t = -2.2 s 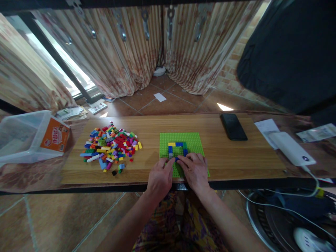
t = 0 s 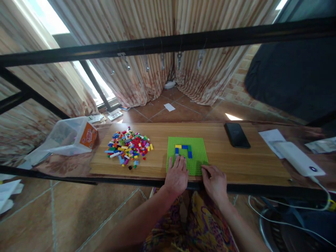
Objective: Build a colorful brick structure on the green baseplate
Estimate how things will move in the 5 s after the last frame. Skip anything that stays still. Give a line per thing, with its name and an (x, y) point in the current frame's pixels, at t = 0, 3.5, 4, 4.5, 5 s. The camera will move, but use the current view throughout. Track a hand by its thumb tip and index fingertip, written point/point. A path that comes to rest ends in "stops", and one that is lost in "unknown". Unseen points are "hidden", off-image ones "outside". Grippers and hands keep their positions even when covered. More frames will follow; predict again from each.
gray brick: hidden hidden (183, 180) (192, 165) (188, 159)
left hand: (188, 171)/(186, 160) (124, 139)/(125, 139) (182, 179)/(185, 181) (181, 164)/(182, 161) (182, 161)/(185, 151)
right hand: (203, 168)/(199, 166) (186, 198)/(178, 191) (186, 185)/(182, 177) (196, 167)/(193, 164) (191, 162)/(189, 157)

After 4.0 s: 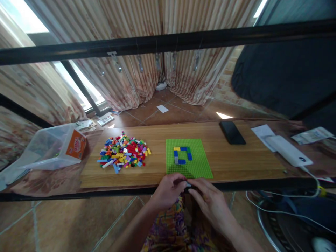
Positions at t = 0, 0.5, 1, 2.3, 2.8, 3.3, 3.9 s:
gray brick: (188, 185) (194, 168) (189, 161) stops
left hand: (187, 184)/(190, 186) (183, 167)/(184, 165) (184, 165)/(186, 153) (187, 163)/(188, 154) (186, 164)/(189, 155) (186, 165)/(188, 156) (189, 176)/(190, 161)
right hand: (191, 190)/(186, 182) (199, 170)/(195, 166) (192, 164)/(190, 159) (194, 160)/(193, 164) (194, 160)/(192, 163) (204, 156)/(201, 161) (199, 170)/(189, 160)

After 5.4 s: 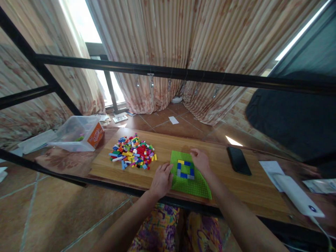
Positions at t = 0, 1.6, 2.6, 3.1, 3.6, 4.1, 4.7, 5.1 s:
left hand: (171, 175)/(175, 166) (184, 162)/(183, 162) (176, 182)/(179, 164) (174, 180)/(176, 164) (178, 182)/(180, 166) (175, 181)/(178, 166) (122, 160)/(119, 151) (115, 151)/(112, 144)
right hand: (192, 153)/(190, 151) (187, 163)/(186, 162) (193, 171)/(192, 167) (178, 172)/(181, 162) (178, 171)/(180, 162) (177, 172)/(180, 163) (181, 172)/(184, 162) (179, 170)/(183, 161)

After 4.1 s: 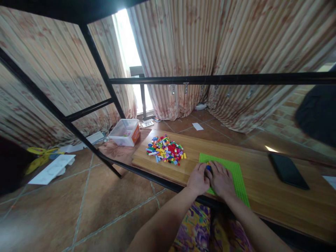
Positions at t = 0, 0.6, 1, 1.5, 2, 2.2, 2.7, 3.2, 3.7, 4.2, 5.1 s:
small blue brick: hidden hidden hidden hidden hidden hidden (200, 186) (208, 195) (202, 185) (221, 180) (257, 188)
yellow brick: hidden hidden hidden hidden hidden hidden hidden hidden hidden (188, 161) (220, 168)
left hand: (206, 179)/(208, 164) (157, 153)/(155, 146) (149, 147)/(147, 141) (150, 145)/(149, 142) (153, 143)/(152, 141) (172, 157)/(172, 156) (197, 183)/(197, 188) (156, 153)/(155, 149) (160, 150)/(163, 150) (186, 163)/(188, 161) (220, 170)/(220, 170)
right hand: (207, 171)/(210, 163) (211, 171)/(214, 163) (209, 170)/(212, 162) (215, 167)/(213, 161) (214, 168)/(212, 164) (209, 171)/(208, 164) (200, 189)/(196, 181) (207, 200)/(205, 189) (202, 189)/(202, 180) (220, 182)/(219, 179) (256, 190)/(257, 188)

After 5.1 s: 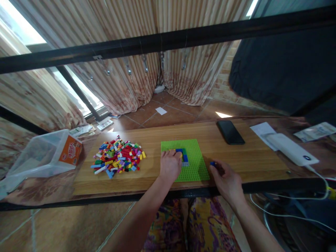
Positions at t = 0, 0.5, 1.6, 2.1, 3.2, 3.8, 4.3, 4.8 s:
small blue brick: (213, 163) (211, 161) (209, 158) stops
left hand: (181, 158)/(181, 157) (182, 161)/(183, 156) (180, 161)/(182, 154) (176, 164)/(181, 154) (182, 161)/(181, 152) (180, 158)/(180, 156) stops
right hand: (211, 166)/(213, 162) (211, 164)/(211, 160) (208, 161)/(208, 156) stops

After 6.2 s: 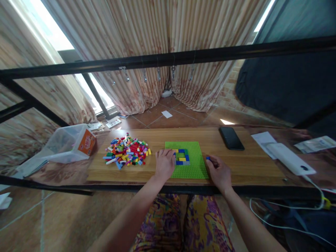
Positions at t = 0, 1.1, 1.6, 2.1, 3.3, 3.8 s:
small blue brick: (208, 158) (194, 152) (184, 151) (182, 152) (200, 157) (208, 158)
left hand: (175, 157)/(177, 153) (186, 170)/(185, 162) (185, 172)/(185, 162) (172, 166)/(174, 161) (166, 168)/(168, 161) (140, 165)/(139, 160)
right hand: (207, 160)/(208, 157) (195, 155)/(194, 152) (184, 154)/(183, 150) (184, 154)/(182, 152) (200, 159)/(202, 156) (209, 161)/(212, 159)

